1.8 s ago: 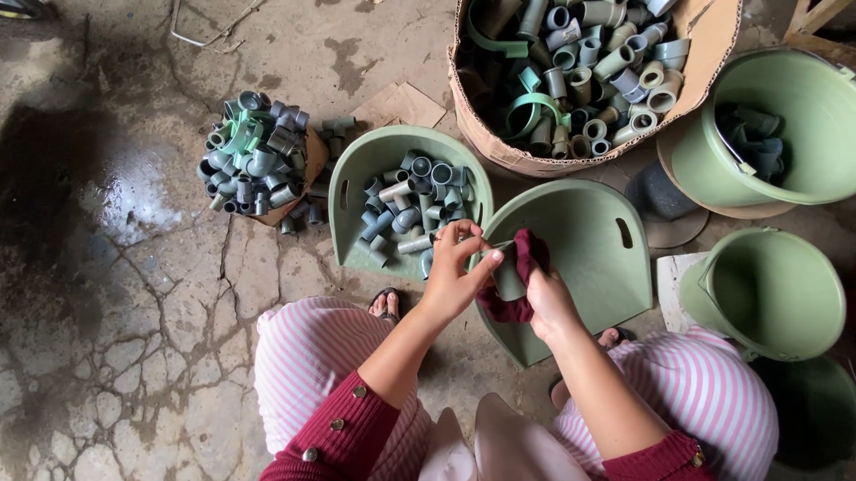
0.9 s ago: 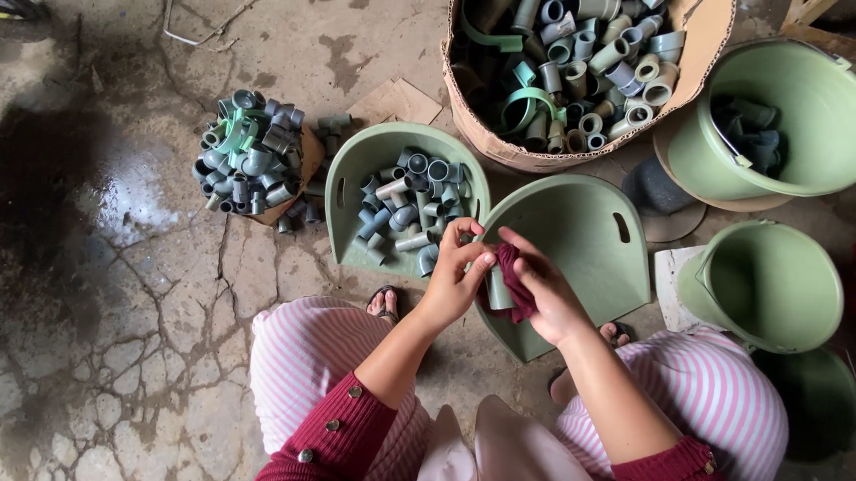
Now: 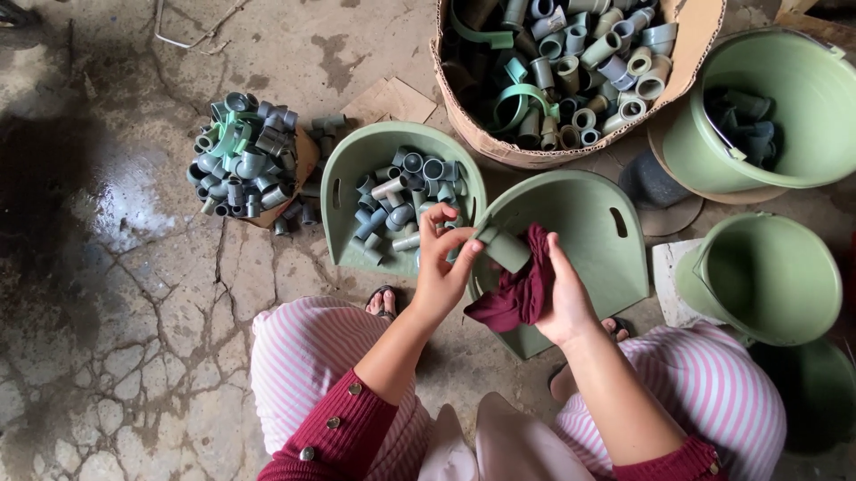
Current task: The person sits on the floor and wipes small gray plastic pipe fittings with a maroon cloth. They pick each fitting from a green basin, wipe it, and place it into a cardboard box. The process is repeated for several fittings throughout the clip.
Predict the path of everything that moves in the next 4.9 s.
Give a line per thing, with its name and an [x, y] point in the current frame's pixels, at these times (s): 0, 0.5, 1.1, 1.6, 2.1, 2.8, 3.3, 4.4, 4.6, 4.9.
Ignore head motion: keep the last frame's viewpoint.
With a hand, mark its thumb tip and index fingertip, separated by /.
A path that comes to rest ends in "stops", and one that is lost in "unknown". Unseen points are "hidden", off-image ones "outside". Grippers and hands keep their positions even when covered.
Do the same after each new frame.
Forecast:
maroon cloth: [522, 291] [533, 250] [690, 220] [647, 171] [525, 112] [550, 186] [530, 272] [547, 259] [562, 257] [486, 252]
gray-green straight pipe fitting: [504, 249] [500, 249] [717, 159] hidden hidden hidden hidden hidden hidden hidden
gray-green straight pipe fitting: hidden hidden hidden hidden hidden [538, 150] [491, 230] [520, 269] [515, 264] hidden
left hand: [478, 240]/[482, 238] [488, 255]/[480, 268] [516, 256]/[534, 266] [531, 269]/[542, 279] [531, 248]/[542, 249] [469, 205]/[484, 189] [492, 231]/[495, 219] [507, 264]/[519, 262] [490, 245]/[522, 249] [471, 241]/[498, 237]
right hand: [551, 228]/[515, 229] [512, 263]/[531, 245] [759, 164]/[722, 171] [704, 130]/[674, 132] [517, 122]/[528, 113] [535, 161]/[561, 169] [551, 260]/[582, 222] [540, 226]/[531, 238] [619, 210]/[581, 213] [474, 264]/[478, 230]

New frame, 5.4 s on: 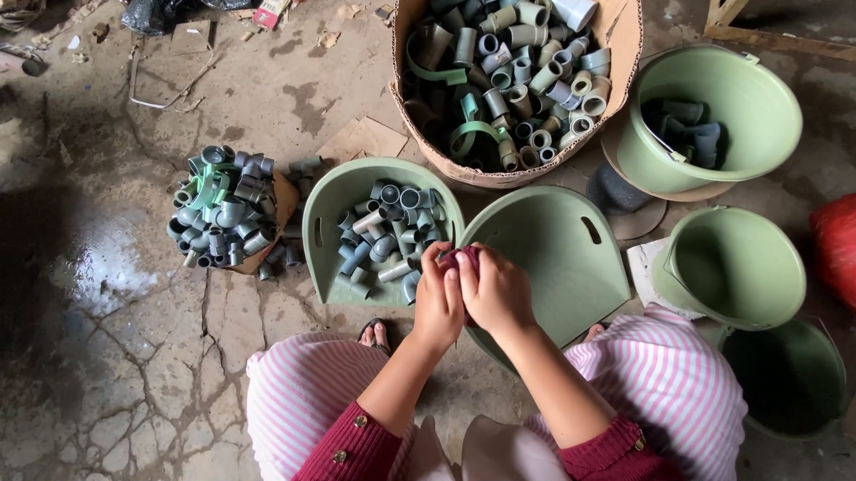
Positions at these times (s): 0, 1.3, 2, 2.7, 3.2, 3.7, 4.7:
maroon cloth: [463, 259] [501, 390] [491, 265] [437, 299] [500, 301] [654, 163] [516, 206]
gray-green straight pipe fitting: hidden [451, 395] [464, 315] [428, 293] [497, 256] [699, 119] [719, 142]
left hand: [446, 272]/[448, 247] [438, 422]/[461, 399] [446, 264]/[476, 275] [412, 262]/[437, 268] [478, 267]/[489, 269] [514, 295]/[518, 276] [505, 162]/[492, 175]
right hand: [457, 256]/[469, 255] [472, 372]/[450, 344] [493, 254]/[501, 250] [438, 314]/[437, 274] [506, 258]/[498, 267] [703, 145]/[691, 141] [536, 231]/[523, 216]

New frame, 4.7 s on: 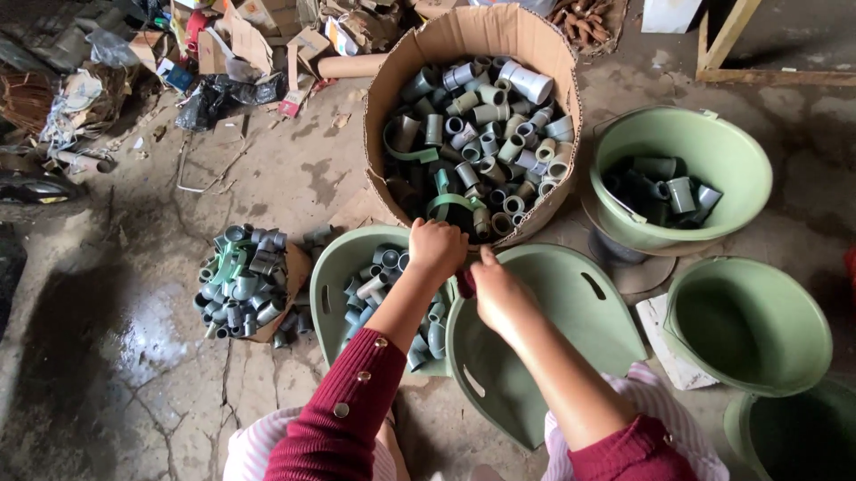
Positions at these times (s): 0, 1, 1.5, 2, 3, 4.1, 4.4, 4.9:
maroon cloth: [467, 278] [455, 285] [452, 285] [450, 266] [417, 354] [416, 312] [385, 322] [379, 326]
gray elbow pipe fitting: hidden hidden [440, 187] [407, 242] hidden [390, 299] [368, 318] [356, 321]
mint green pipe clamps: [449, 202] [502, 124] stops
left hand: [465, 232]/[456, 244] [466, 164]/[475, 146] [444, 191]/[426, 183] [415, 242]/[414, 258] [391, 347]/[405, 364] [375, 295]/[388, 286] [356, 313]/[369, 289] [362, 329]/[367, 299]
right hand: [488, 301]/[476, 286] [472, 293]/[469, 287] [477, 286]/[464, 270] [452, 245]/[459, 221] [399, 368]/[419, 324] [404, 291]/[411, 285] [375, 301]/[387, 297] [360, 313]/[361, 316]

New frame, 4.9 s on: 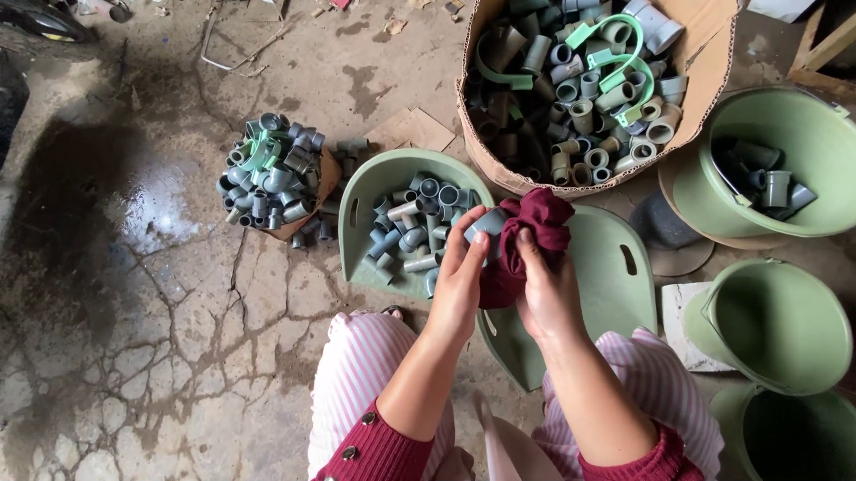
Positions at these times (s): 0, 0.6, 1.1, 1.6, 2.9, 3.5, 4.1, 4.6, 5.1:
maroon cloth: [530, 238] [540, 232] [528, 222] [538, 219] [630, 240] [563, 191] [522, 207] [541, 211] [534, 200]
gray elbow pipe fitting: [487, 230] [496, 227] [492, 220] [497, 208] [581, 221] [512, 178] [482, 181] [497, 189] [509, 236]
left hand: [486, 240]/[485, 212] [489, 212]/[485, 215] [499, 208]/[498, 212] [520, 216]/[506, 213] [554, 204]/[579, 201] [513, 178]/[493, 152] [479, 182]/[472, 162] [496, 196]/[491, 165] [500, 191]/[526, 199]
right hand: [513, 219]/[507, 224] [526, 222]/[533, 208] [494, 227]/[513, 211] [505, 216]/[518, 207] [593, 244]/[608, 236] [532, 190]/[544, 187] [493, 217]/[508, 211] [521, 195]/[528, 202] [509, 219]/[532, 182]

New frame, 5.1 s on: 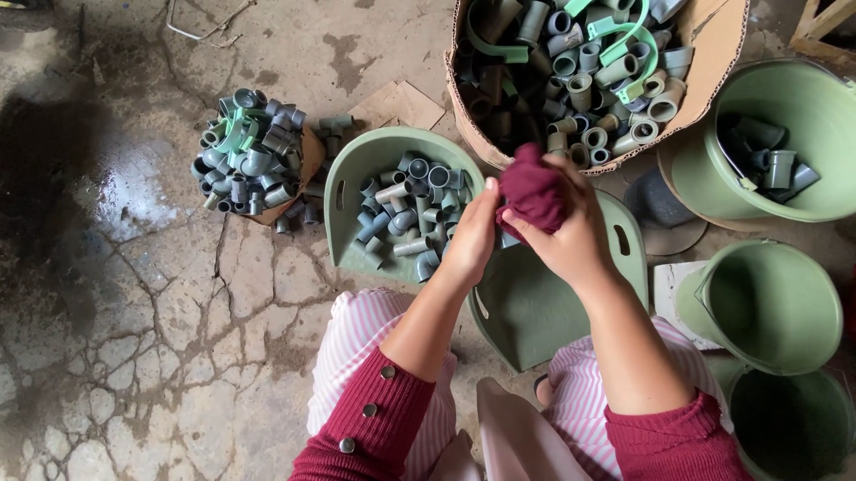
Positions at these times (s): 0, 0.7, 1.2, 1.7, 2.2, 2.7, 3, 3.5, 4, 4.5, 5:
maroon cloth: [535, 191] [539, 209] [538, 211] [538, 212] [616, 179] [540, 197] [565, 184] [561, 197] [561, 204] [577, 190] [530, 212]
gray elbow pipe fitting: [507, 230] [499, 232] [505, 243] [507, 244] [527, 226] [512, 235] [522, 228] [500, 194] [500, 194] [518, 209] [514, 215]
left hand: [496, 181]/[524, 187] [506, 182]/[526, 202] [492, 188]/[516, 208] [494, 188]/[517, 193] [491, 187]/[545, 207] [483, 206]/[523, 203] [498, 215]/[524, 196] [456, 181]/[478, 188] [467, 185]/[492, 181] [481, 190]/[493, 198] [491, 201]/[494, 222]
right hand: [507, 212]/[532, 172] [527, 231]/[537, 180] [526, 247]/[533, 190] [530, 243]/[539, 193] [589, 179]/[581, 183] [519, 209]/[538, 194] [531, 181]/[539, 181] [528, 210]/[547, 176] [535, 212]/[552, 188] [552, 197]/[582, 179] [504, 210]/[522, 178]

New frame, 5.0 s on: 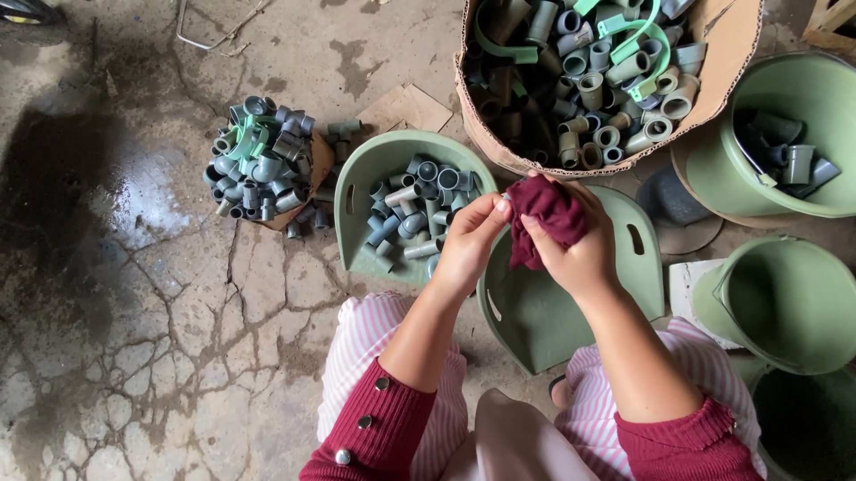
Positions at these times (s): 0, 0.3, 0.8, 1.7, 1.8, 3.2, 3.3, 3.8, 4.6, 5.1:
maroon cloth: [546, 214] [568, 192] [557, 203] [563, 202] [566, 202] [577, 243] [580, 237] [563, 215] [539, 242] [501, 246]
gray elbow pipe fitting: [529, 217] [527, 220] [516, 197] [517, 201] [521, 203] [532, 222] [538, 231] [519, 224] [459, 213] [474, 211]
left hand: [506, 203]/[509, 224] [497, 202]/[507, 208] [484, 186]/[499, 165] [537, 222]/[508, 166] [538, 225]/[513, 169] [532, 258]/[524, 182] [535, 275]/[533, 197] [542, 263]/[532, 183] [476, 224]/[447, 208] [475, 208]/[461, 225]
right hand: [519, 212]/[537, 180] [547, 187]/[552, 183] [522, 212]/[536, 204] [554, 215]/[555, 233] [561, 214]/[558, 233] [565, 223]/[562, 236] [563, 232]/[556, 251] [541, 233]/[560, 185] [535, 246]/[555, 245] [509, 257]/[519, 247]

